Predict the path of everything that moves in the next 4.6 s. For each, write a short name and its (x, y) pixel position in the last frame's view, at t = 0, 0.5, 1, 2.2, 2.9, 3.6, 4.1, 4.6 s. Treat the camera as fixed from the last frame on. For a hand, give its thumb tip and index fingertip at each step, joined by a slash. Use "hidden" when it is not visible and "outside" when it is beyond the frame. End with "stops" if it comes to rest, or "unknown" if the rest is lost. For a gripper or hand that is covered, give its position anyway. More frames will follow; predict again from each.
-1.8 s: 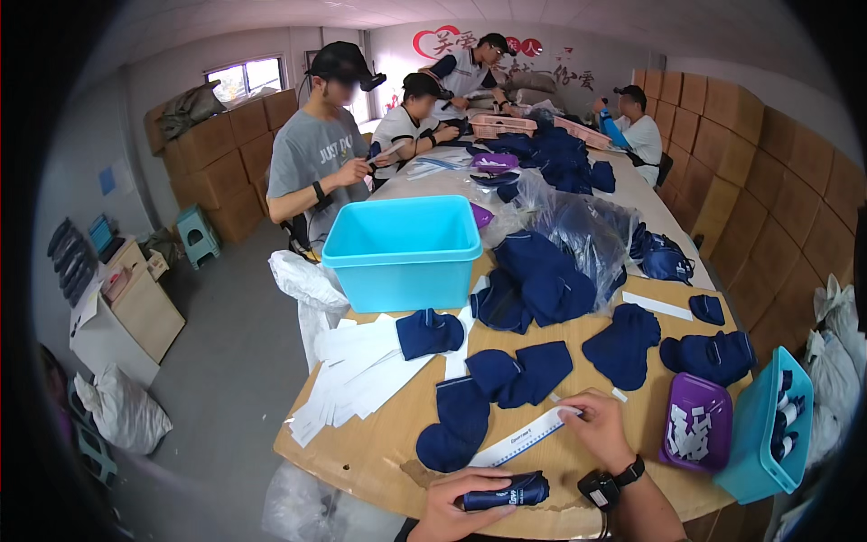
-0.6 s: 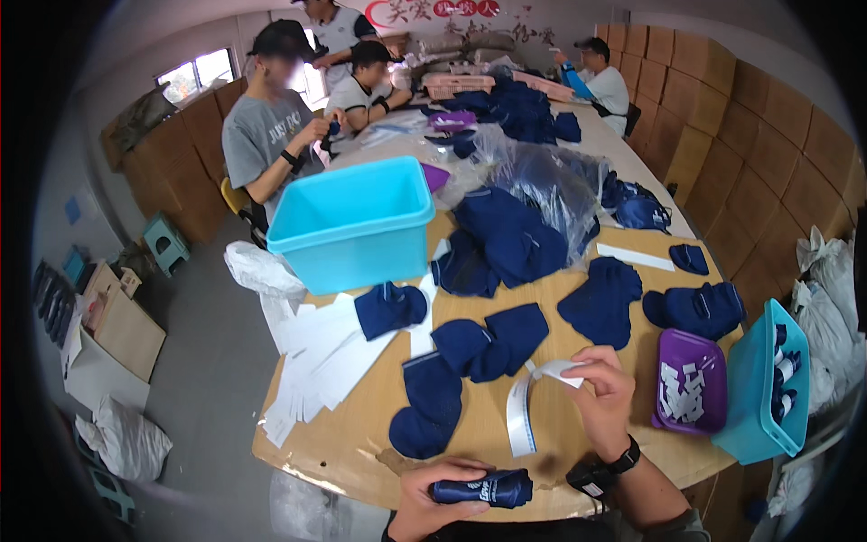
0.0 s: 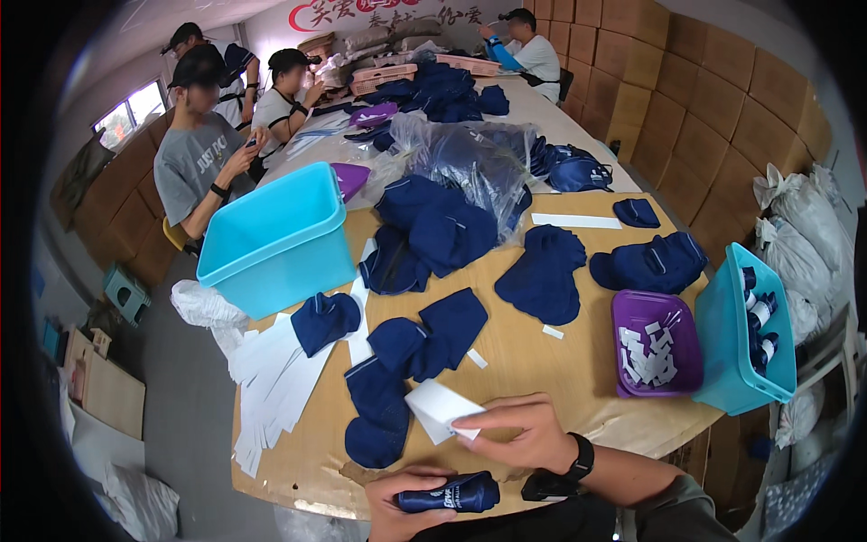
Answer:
rolled navy cap with white logo: (451, 495) (441, 487) (419, 464) (460, 441) (450, 435) (443, 463) (436, 471) (434, 472)
white paper band with blue print: (440, 408) (438, 412) (434, 411) (443, 386) (429, 389) (427, 404) (415, 411) (404, 416)
left hand: (460, 514)/(443, 480) (449, 505)/(431, 470) (412, 483)/(394, 450) (461, 461)/(441, 432) (459, 451)/(438, 421) (451, 477)/(428, 450) (447, 495)/(415, 466) (456, 497)/(410, 469)
right hand: (470, 434)/(459, 420) (461, 431)/(451, 409) (460, 421)/(452, 390) (477, 449)/(474, 420) (468, 453)/(456, 425) (460, 484)/(448, 442) (454, 499)/(435, 444) (449, 501)/(431, 446)

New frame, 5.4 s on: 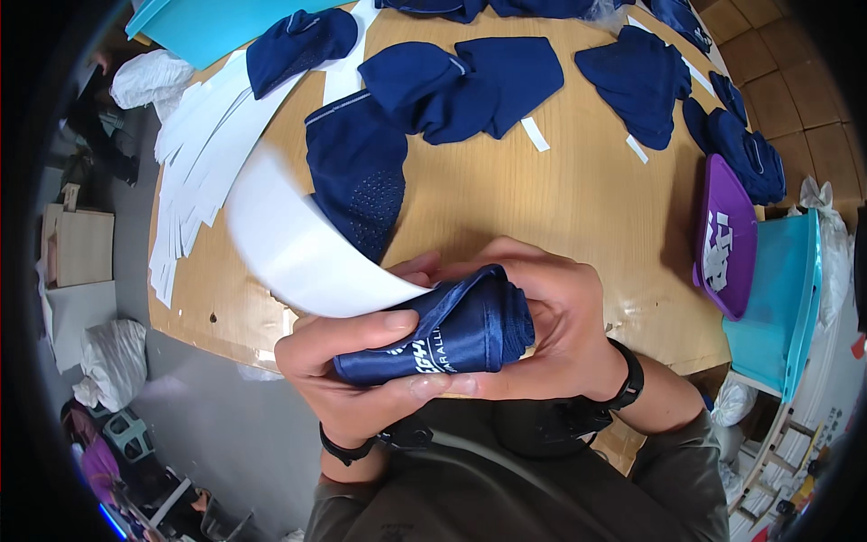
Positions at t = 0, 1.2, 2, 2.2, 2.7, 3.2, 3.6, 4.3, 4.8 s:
rolled navy cap with white logo: (440, 329) (423, 272) (444, 271) (440, 270) (427, 266) (421, 265) (423, 276) (448, 288) (459, 306)
white paper band with blue print: (301, 251) (297, 194) (285, 257) (406, 273) (385, 272) (388, 277) (384, 281) (343, 261) (374, 260)
left hand: (440, 381)/(399, 316) (406, 297)/(383, 255) (404, 285)/(353, 216) (401, 288)/(380, 237) (396, 287)/(389, 256) (393, 271)/(385, 234) (385, 273)/(378, 236) (419, 293)/(413, 263) (439, 307)/(438, 290)
right hand: (455, 386)/(436, 282) (424, 335)/(417, 301) (427, 337)/(414, 309) (420, 335)/(413, 311) (421, 321)/(410, 338) (428, 310)/(412, 328) (444, 363)/(389, 349) (447, 339)/(450, 311) (449, 353)/(450, 285)

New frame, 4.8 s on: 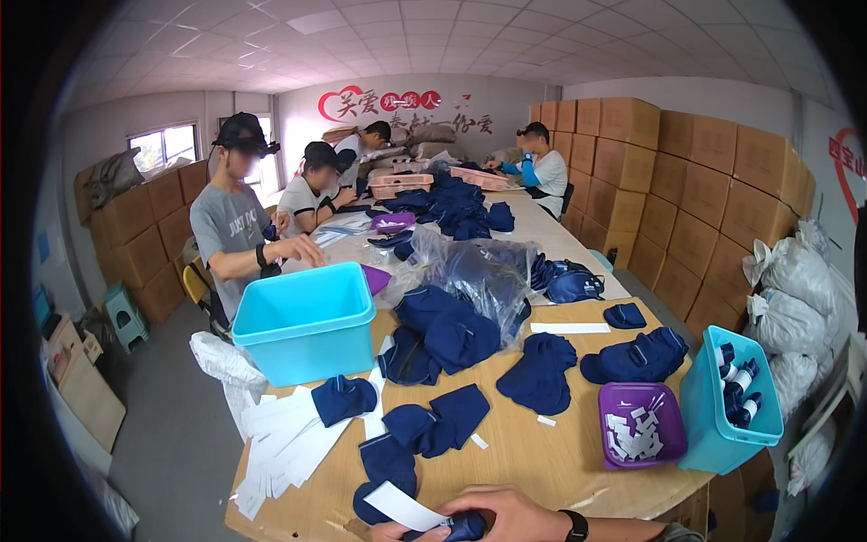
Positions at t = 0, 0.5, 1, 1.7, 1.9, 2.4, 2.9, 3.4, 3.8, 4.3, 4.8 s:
rolled navy cap with white logo: (455, 526) (449, 525) (439, 527) (436, 535) (434, 538) outside (435, 540) stops
white paper band with blue print: (406, 508) (445, 530) (452, 529) (435, 523) (438, 537) outside outside outside outside outside outside
left hand: (445, 529)/(443, 522) (445, 527)/(442, 515) (452, 535)/(437, 514) (441, 535)/(433, 523) (438, 533)/(431, 524) (431, 540)/(421, 535) (434, 541)/(428, 530) (429, 539)/(425, 535) (425, 536)/(425, 529) outside/(426, 530) outside/(425, 534)
right hand: outside/(447, 515) (457, 536)/(448, 516) (460, 523)/(447, 514) (450, 529)/(448, 521) (449, 532)/(441, 516) outside/(435, 529) (449, 539)/(439, 525) (448, 538)/(441, 526) outside/(436, 523) (452, 541)/(437, 530) outside/(442, 533)

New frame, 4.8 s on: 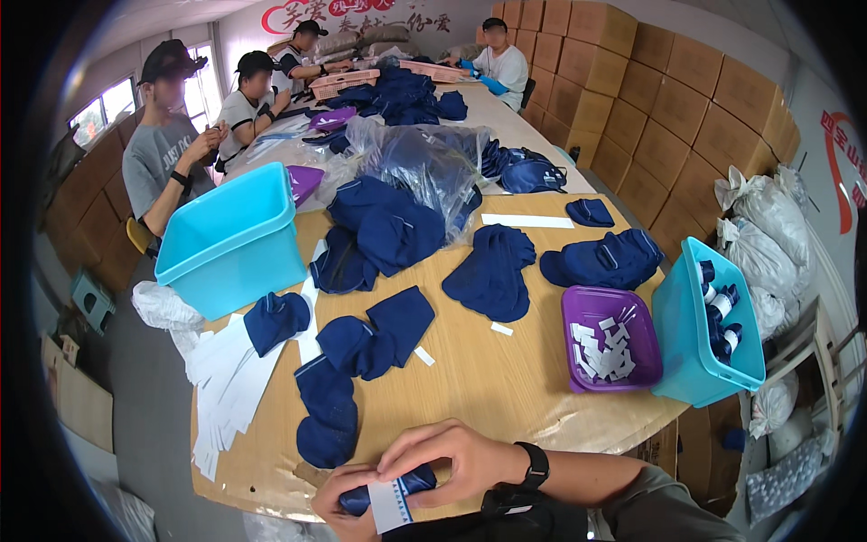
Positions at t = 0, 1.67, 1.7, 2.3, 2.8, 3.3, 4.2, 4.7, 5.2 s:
rolled navy cap with white logo: (387, 489) (379, 475) (379, 475) (383, 470) (375, 487) (378, 487) (392, 484) (402, 487) (409, 486)
white paper band with blue print: (389, 503) (382, 475) (382, 476) (388, 468) (380, 484) (384, 484) (405, 475) (417, 482) (426, 482)
left hand: (393, 489)/(375, 475) (383, 481)/(368, 455) (383, 480)/(369, 453) (399, 482)/(380, 450) (395, 496)/(373, 467) (393, 495)/(371, 464) (419, 494)/(369, 446) (430, 496)/(387, 448) (432, 493)/(402, 457)
right hand: (412, 497)/(386, 480) (400, 485)/(377, 464) (400, 486)/(378, 465) (409, 476)/(394, 467) (404, 488)/(397, 479) (404, 490)/(396, 480) (397, 456)/(383, 446) (413, 471)/(390, 468) (419, 474)/(406, 468)

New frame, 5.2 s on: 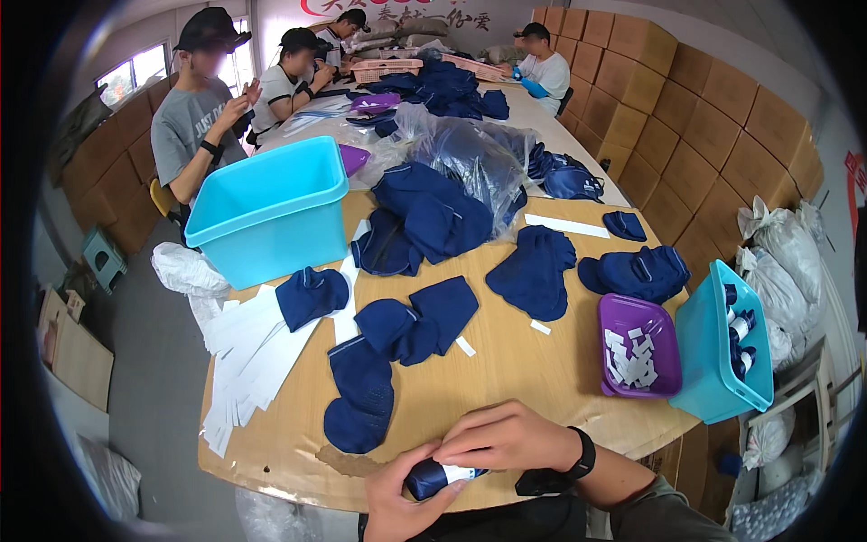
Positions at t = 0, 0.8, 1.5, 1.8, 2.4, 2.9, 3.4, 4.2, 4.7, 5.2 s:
rolled navy cap with white logo: (440, 474) (448, 478) (436, 461) (429, 473) (438, 463) (436, 456) (454, 462) (534, 431) (264, 259) (196, 192)
white paper band with blue print: (458, 472) (462, 474) (442, 456) (429, 466) (449, 457) (448, 450) (467, 458) (553, 431) (266, 255) (197, 190)
left hand: (459, 483)/(434, 445) (465, 484)/(446, 458) (452, 476)/(427, 447) (432, 480)/(415, 464) (453, 479)/(429, 439) (450, 471)/(428, 434) (458, 479)/(442, 428) (469, 515)/(459, 418) (286, 477)/(323, 458) (311, 487)/(322, 484)
right hand: (454, 463)/(442, 455) (467, 463)/(459, 454) (500, 390)/(496, 381) (647, 370)/(645, 353) (465, 456)/(455, 442) (473, 477)/(485, 466) (485, 474)/(509, 462) (581, 442)/(553, 406) unknown

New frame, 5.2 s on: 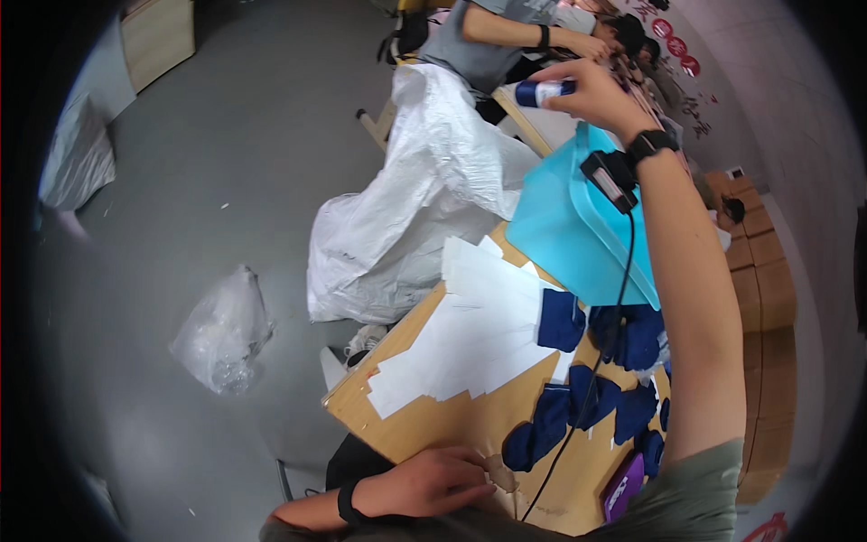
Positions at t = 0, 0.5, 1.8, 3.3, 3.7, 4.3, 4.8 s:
navy fabric cap: hidden hidden (620, 321) (627, 397) (564, 464) (555, 452) (582, 464)
left hand: (486, 491)/(485, 486) (484, 497)/(480, 492) (426, 432)/(412, 455) (494, 479)/(490, 477) (551, 464)/(548, 448) (555, 470)/(571, 432) (569, 475)/(574, 451)
right hand: (555, 104)/(544, 83) (585, 131)/(572, 107) (615, 345)/(621, 331) (631, 417)/(628, 413) (594, 461)/(597, 449) (575, 442)/(573, 433) (566, 501)/(597, 467)

